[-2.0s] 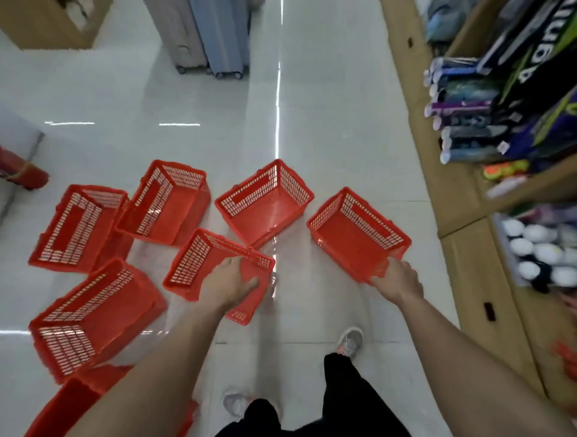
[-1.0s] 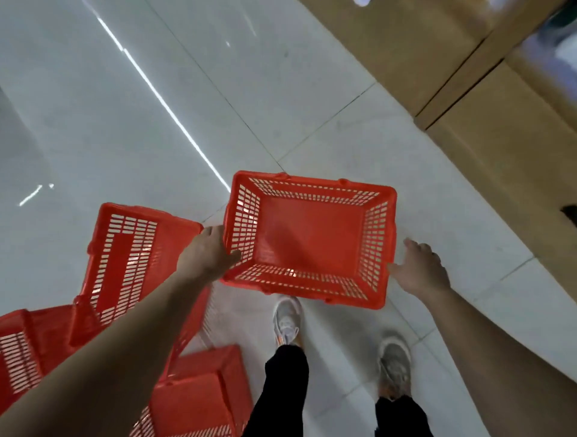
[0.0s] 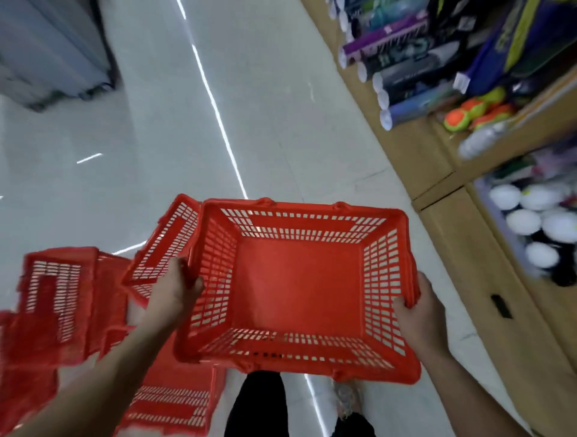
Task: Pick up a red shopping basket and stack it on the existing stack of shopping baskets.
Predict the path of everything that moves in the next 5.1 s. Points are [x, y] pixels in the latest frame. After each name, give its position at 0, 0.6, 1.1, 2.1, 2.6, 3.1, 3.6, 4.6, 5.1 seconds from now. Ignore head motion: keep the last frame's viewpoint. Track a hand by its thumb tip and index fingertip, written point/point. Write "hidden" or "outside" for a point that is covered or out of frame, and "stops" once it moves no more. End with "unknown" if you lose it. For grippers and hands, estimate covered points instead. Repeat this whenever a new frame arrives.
red shopping basket: [302, 288] outside outside outside outside outside outside stops
left hand: [200, 281]/[186, 265] outside unknown
right hand: [397, 296]/[401, 273] outside outside outside outside outside outside [124, 408]/[145, 338] [138, 257]/[150, 216]

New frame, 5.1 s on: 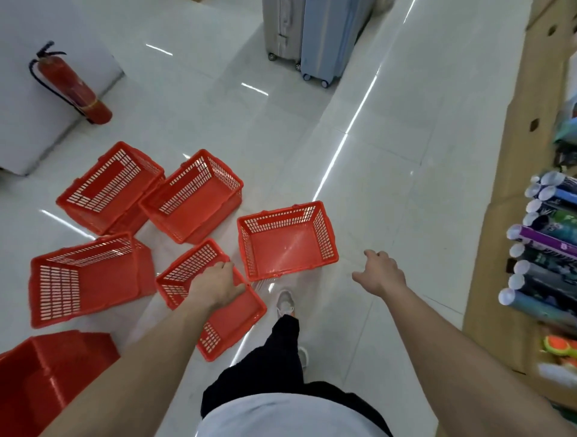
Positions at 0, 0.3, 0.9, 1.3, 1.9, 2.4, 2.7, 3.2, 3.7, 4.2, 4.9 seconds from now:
red shopping basket: [287, 241] [287, 241] [287, 241] [290, 241] [294, 223] [257, 301] [196, 415] outside outside outside [2, 429]
left hand: [246, 284]/[231, 265] [250, 239]/[238, 235] [251, 242]/[234, 237] [247, 250]/[235, 245] [226, 239]/[219, 234] [176, 411]/[162, 421] outside outside outside outside outside
right hand: [355, 274]/[367, 252] [343, 231]/[356, 217] [325, 228]/[334, 221] [328, 230]/[331, 222] [356, 192]/[357, 183] [305, 205]/[297, 194] [217, 295]/[201, 282] outside outside outside outside

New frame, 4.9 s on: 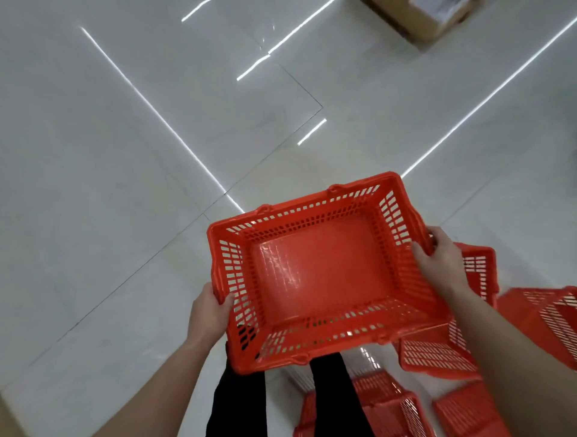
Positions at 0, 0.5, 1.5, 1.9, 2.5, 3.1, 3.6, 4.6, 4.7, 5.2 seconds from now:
red shopping basket: [325, 270] [320, 264] [346, 253] [346, 253] [346, 253] [346, 253] [346, 253] [346, 253] [346, 253] hidden
red shopping basket: [379, 410] [379, 410] [379, 410] [379, 410] [379, 410] [356, 421] outside [351, 362] [338, 345] [321, 276]
left hand: [232, 292]/[225, 285] [259, 289]/[241, 275] outside outside outside outside/[430, 434] outside [183, 390]/[179, 390] [158, 374]/[157, 375] [188, 329]/[180, 320]
right hand: [412, 244]/[418, 232] [397, 275]/[415, 256] outside outside outside outside outside outside outside [477, 299]/[477, 281]

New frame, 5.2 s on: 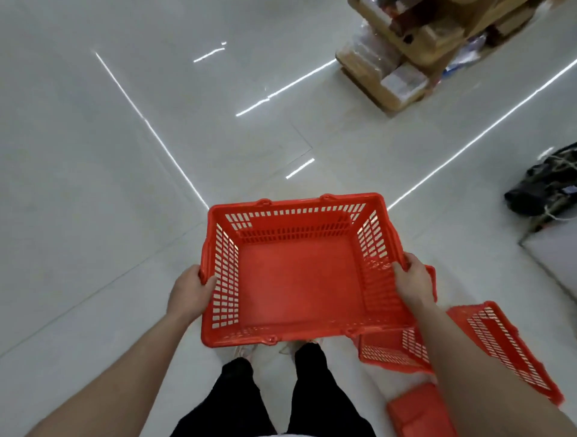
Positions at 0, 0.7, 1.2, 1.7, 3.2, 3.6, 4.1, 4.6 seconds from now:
red shopping basket: [302, 270] [295, 260] stops
red shopping basket: [397, 342] [397, 342] [397, 342] [397, 342] [441, 319] [440, 299] [329, 271] [303, 268]
left hand: [216, 272]/[208, 270] [261, 282]/[235, 271] [367, 302]/[358, 267] [454, 314]/[452, 282] [458, 251]/[455, 240] [419, 228]/[408, 220] [243, 256]/[239, 256] [234, 273]/[230, 271]
right hand: [396, 263]/[398, 256] [368, 271]/[378, 261] [453, 370]/[467, 366] [470, 431]/outside [501, 400]/[506, 404] outside [431, 262]/[430, 255] [367, 236]/[369, 229]

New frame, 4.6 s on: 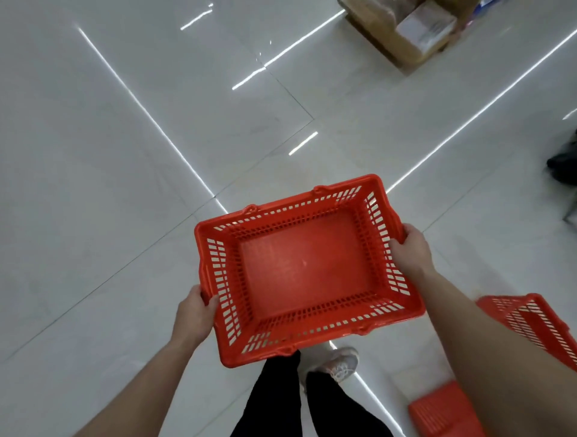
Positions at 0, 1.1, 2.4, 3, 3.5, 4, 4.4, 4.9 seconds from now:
red shopping basket: [307, 270] [275, 227] [275, 227] [275, 227] [275, 227] hidden hidden hidden
red shopping basket: [446, 413] [446, 413] [419, 407] outside outside [339, 363] [313, 302] [314, 276]
left hand: [216, 293]/[211, 288] outside/[566, 402] [461, 418]/[455, 406] outside outside outside [186, 420]/[165, 406] [220, 304]/[204, 299]
right hand: [389, 236]/[391, 226] outside outside outside outside outside [478, 321]/[476, 302] [426, 253]/[430, 248]

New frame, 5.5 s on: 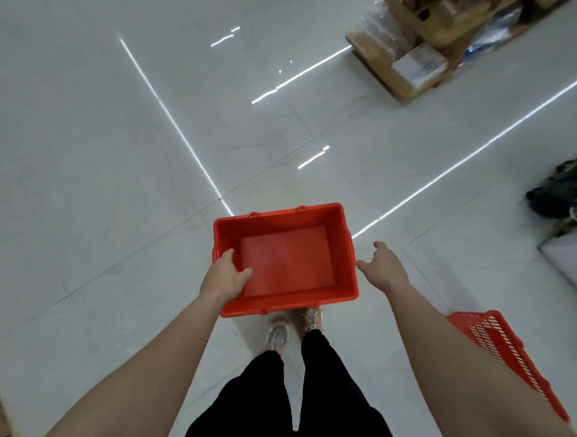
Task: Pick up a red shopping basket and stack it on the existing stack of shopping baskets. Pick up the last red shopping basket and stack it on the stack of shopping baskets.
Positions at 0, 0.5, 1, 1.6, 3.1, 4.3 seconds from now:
red shopping basket: [505, 360] [505, 360] [505, 360] [505, 360] [468, 394] [285, 264]
left hand: [251, 269]/[234, 252] [429, 342]/[419, 303] outside [502, 355]/[497, 327] outside [208, 284]/[192, 272]
right hand: [357, 261]/[377, 243] outside outside outside outside [356, 256]/[366, 248]

